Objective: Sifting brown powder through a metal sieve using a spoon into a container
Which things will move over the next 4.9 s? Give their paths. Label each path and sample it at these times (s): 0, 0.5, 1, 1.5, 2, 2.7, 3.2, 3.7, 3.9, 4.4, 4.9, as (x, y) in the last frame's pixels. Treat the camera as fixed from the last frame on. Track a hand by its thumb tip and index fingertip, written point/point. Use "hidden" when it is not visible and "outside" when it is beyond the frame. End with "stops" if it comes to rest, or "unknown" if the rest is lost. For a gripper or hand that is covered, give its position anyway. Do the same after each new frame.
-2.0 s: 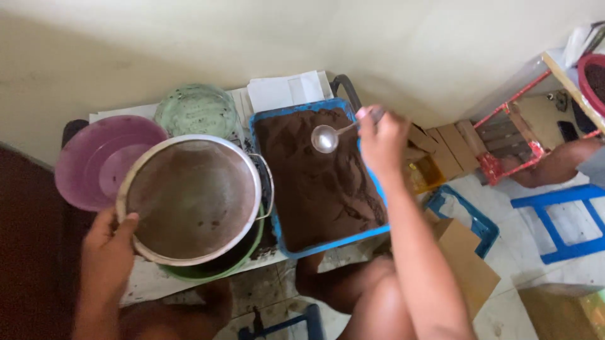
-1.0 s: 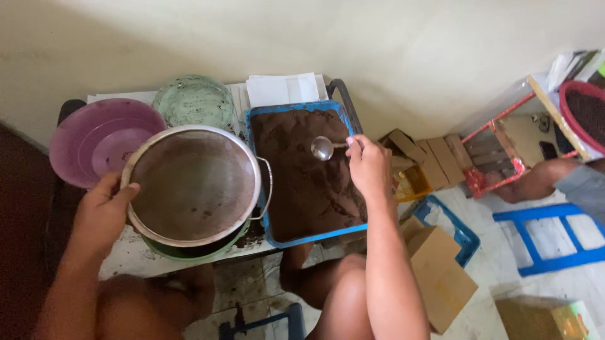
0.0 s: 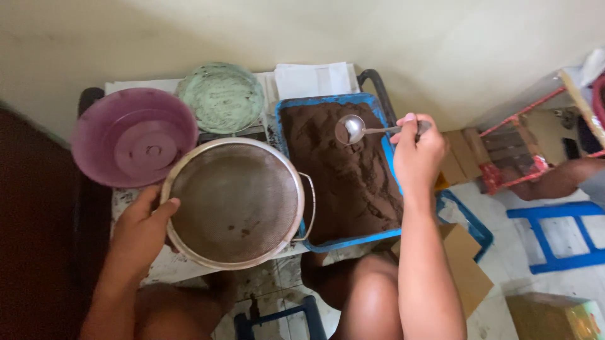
metal spoon: (373, 130) (240, 202) (278, 161) (367, 129) (358, 139) (361, 127) (366, 140) (263, 176) (320, 136) (363, 143) (336, 135)
left hand: (175, 200)/(175, 189) (169, 201)/(173, 198) (171, 207)/(168, 197) (174, 210)/(168, 205) (176, 215)/(180, 212) (177, 213)/(172, 198) (180, 214)/(178, 188) (167, 211)/(171, 190) (163, 210)/(168, 189) (179, 216)/(175, 191) (171, 217)/(174, 195)
right hand: (412, 118)/(399, 127) (244, 212)/(251, 211) (297, 170)/(290, 173) (376, 137)/(369, 136) (376, 133)/(367, 143) (375, 131)/(367, 133) (382, 136)/(373, 141) (282, 194)/(276, 195) (340, 150)/(331, 154) (371, 142)/(368, 144) (360, 140)/(348, 145)

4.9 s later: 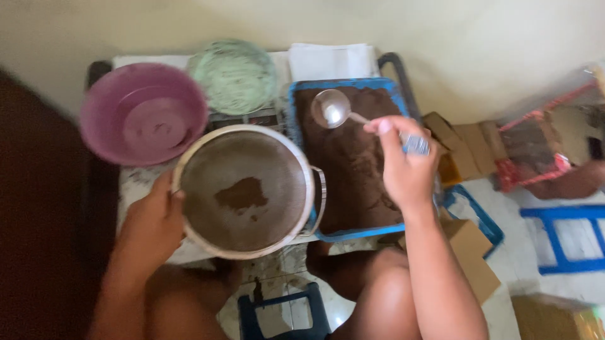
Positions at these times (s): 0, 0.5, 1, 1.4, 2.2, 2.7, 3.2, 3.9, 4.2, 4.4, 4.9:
metal spoon: (357, 118) (369, 110) (382, 128) (357, 121) (391, 126) (385, 128) (331, 125) (389, 136) (361, 126) (295, 166) (391, 125)
left hand: (180, 197)/(183, 175) (180, 194)/(172, 167) (181, 198)/(176, 169) (181, 200)/(173, 166) (185, 198)/(184, 182) (188, 198)/(188, 185) (186, 193)/(176, 174) (190, 197)/(186, 182) (190, 193)/(178, 174) (191, 193)/(177, 171) (191, 197)/(185, 179)
right hand: (384, 125)/(370, 129) (389, 119)/(377, 122) (397, 126)/(388, 132) (384, 124)/(372, 128) (399, 127)/(392, 129) (406, 124)/(396, 130) (361, 137)/(348, 141) (406, 127)/(397, 133) (383, 130)/(374, 135) (315, 170)/(304, 171) (399, 127)/(393, 130)

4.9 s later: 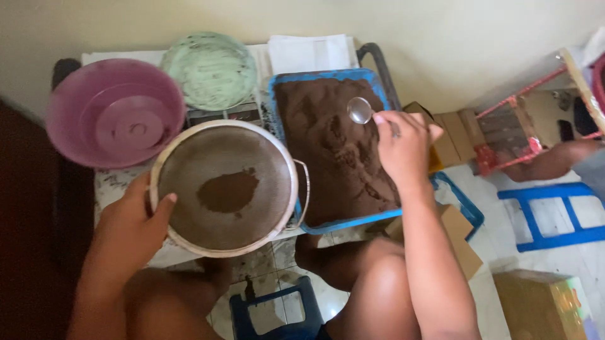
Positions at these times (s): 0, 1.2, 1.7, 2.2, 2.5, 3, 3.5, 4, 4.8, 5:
metal spoon: (372, 115) (367, 110) (363, 123) (275, 151) (357, 94) (355, 131) (317, 134) (357, 119) (283, 148) (312, 117)
left hand: (172, 199)/(164, 180) (170, 197)/(156, 176) (170, 200)/(162, 184) (171, 197)/(161, 179) (168, 199)/(156, 179) (170, 200)/(161, 181) (170, 199)/(160, 179) (170, 195)/(151, 176) (170, 196)/(157, 176) (167, 197)/(151, 177)
right hand: (380, 116)/(374, 120) (379, 115)/(372, 117) (375, 118)/(366, 124) (297, 162)/(288, 163) (373, 113)/(362, 112) (367, 127)/(360, 134) (336, 142)/(328, 144) (367, 122)/(366, 117) (306, 159)/(298, 158) (333, 133)/(323, 132)

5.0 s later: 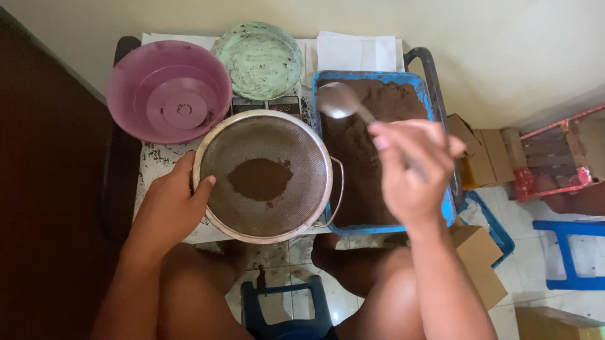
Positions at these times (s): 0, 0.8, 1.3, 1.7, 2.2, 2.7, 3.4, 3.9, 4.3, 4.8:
metal spoon: (364, 114) (417, 126) (389, 109) (407, 121) (405, 129) (367, 116) (413, 129) (356, 133) (315, 150) (300, 156)
left hand: (210, 175)/(195, 155) (210, 176)/(195, 155) (211, 176)/(193, 155) (210, 179)/(205, 164) (210, 179)/(204, 163) (211, 175)/(196, 154) (209, 179)/(203, 163) (210, 174)/(197, 152) stops
right hand: (382, 133)/(372, 131) (437, 126)/(426, 128) (414, 125)/(399, 131) (416, 125)/(411, 128) (432, 121)/(419, 130) (389, 135)/(377, 140) (436, 124)/(425, 128) (380, 137)/(371, 146) (344, 152)/(334, 162) (328, 163)/(319, 165)

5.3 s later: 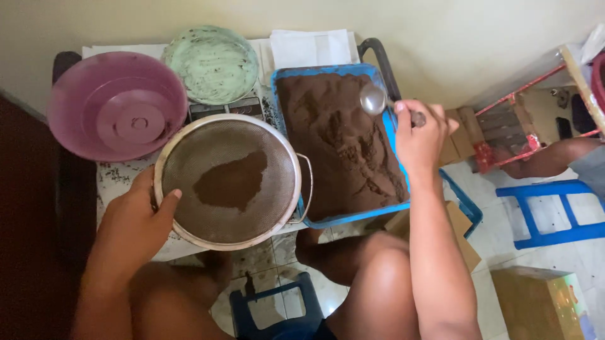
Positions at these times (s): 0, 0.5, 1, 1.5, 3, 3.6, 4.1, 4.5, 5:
metal spoon: (389, 106) (375, 116) (304, 124) (378, 103) (366, 108) (337, 112) (355, 101) (351, 117) (285, 140)
left hand: (175, 195)/(165, 178) (177, 194)/(168, 176) (176, 190)/(157, 169) (178, 194)/(164, 176) (178, 192)/(156, 169) (178, 190)/(159, 166) (177, 190)/(156, 168) (177, 191)/(158, 170) (177, 188)/(157, 165)
right hand: (402, 106)/(394, 111) (398, 108)/(390, 115) (328, 139)/(318, 148) (386, 107)/(380, 104) (373, 112)/(370, 110) (363, 116)/(354, 123) (372, 106)/(365, 108) (364, 113)/(359, 117) (311, 149)/(306, 156)

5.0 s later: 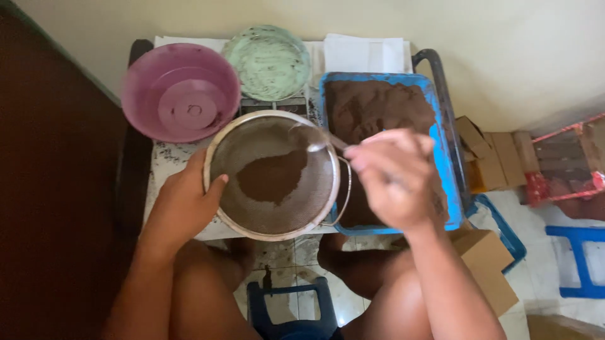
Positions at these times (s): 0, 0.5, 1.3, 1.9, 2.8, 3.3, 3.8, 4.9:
metal spoon: (333, 142) (283, 168) (272, 187) (294, 156) (294, 153) (265, 191) (268, 188) (289, 166)
right hand: (358, 154)/(351, 160) (298, 195)/(290, 191) (287, 210)/(281, 212) (304, 182)/(296, 180) (308, 187)/(297, 177) (282, 214)/(273, 215) (284, 212)/(273, 210) (305, 191)/(289, 190)

